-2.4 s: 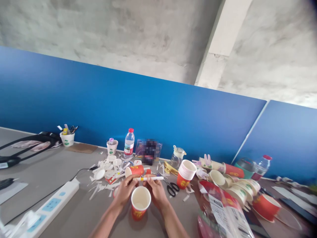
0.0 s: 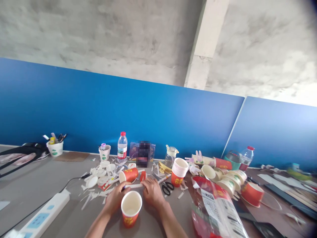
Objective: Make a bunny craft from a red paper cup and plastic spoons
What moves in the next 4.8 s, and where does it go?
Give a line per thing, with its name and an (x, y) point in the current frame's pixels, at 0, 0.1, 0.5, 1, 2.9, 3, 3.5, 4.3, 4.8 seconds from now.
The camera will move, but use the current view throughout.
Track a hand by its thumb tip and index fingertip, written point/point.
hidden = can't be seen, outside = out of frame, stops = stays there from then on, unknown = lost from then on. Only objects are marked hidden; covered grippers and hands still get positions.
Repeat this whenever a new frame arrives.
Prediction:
white marker with purple end: (134, 186) (134, 186) (136, 187) (137, 188) hidden (122, 182) (128, 183) (158, 178) (156, 181)
right hand: (147, 188)/(140, 186) (146, 188)/(140, 187) (145, 188)/(141, 190) (145, 189)/(141, 192) (141, 187)/(141, 194) (147, 184)/(144, 190) (138, 184)/(134, 182) (154, 173)/(150, 174) (152, 175)/(151, 172)

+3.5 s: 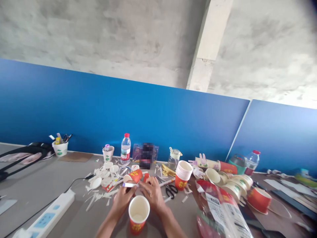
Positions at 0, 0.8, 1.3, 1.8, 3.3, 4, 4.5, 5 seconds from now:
red paper cup: (139, 214) (139, 214) (139, 213) (139, 199) (141, 195) (143, 197) (142, 197) (142, 194)
white marker with purple end: (132, 185) (162, 180) (160, 183) (159, 184) (160, 184) (157, 204) (162, 194) (162, 183)
left hand: (138, 184)/(137, 188) (127, 199)/(142, 185) (127, 222)/(146, 196) (138, 190)/(145, 187) (144, 189)/(142, 180) (145, 193)/(142, 182) (144, 192)/(141, 181) (143, 190)/(142, 180)
right hand: (142, 186)/(138, 184) (157, 175)/(153, 176) (156, 177)/(155, 174) (155, 178)/(155, 173) (156, 179)/(157, 174) (153, 196)/(150, 187) (160, 186)/(155, 182) (159, 179)/(153, 177)

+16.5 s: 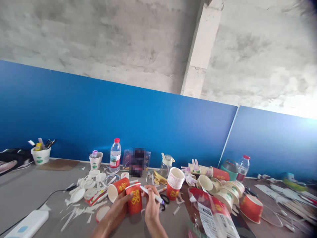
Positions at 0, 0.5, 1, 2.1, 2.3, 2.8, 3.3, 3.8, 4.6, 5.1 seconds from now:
right hand: (149, 186)/(144, 191) (145, 188)/(141, 194) stops

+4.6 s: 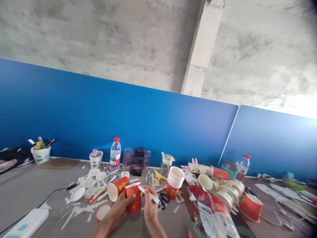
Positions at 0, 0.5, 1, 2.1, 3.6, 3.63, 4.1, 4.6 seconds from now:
red paper cup: (134, 198) (133, 198) (134, 197) (133, 198) (134, 196) (133, 196) (135, 195) (140, 193)
left hand: (139, 194)/(140, 184) (138, 193)/(139, 183) (137, 193)/(139, 185) (138, 193)/(139, 185) (136, 193)/(139, 182) (136, 193)/(139, 182) (138, 195)/(132, 181) unknown

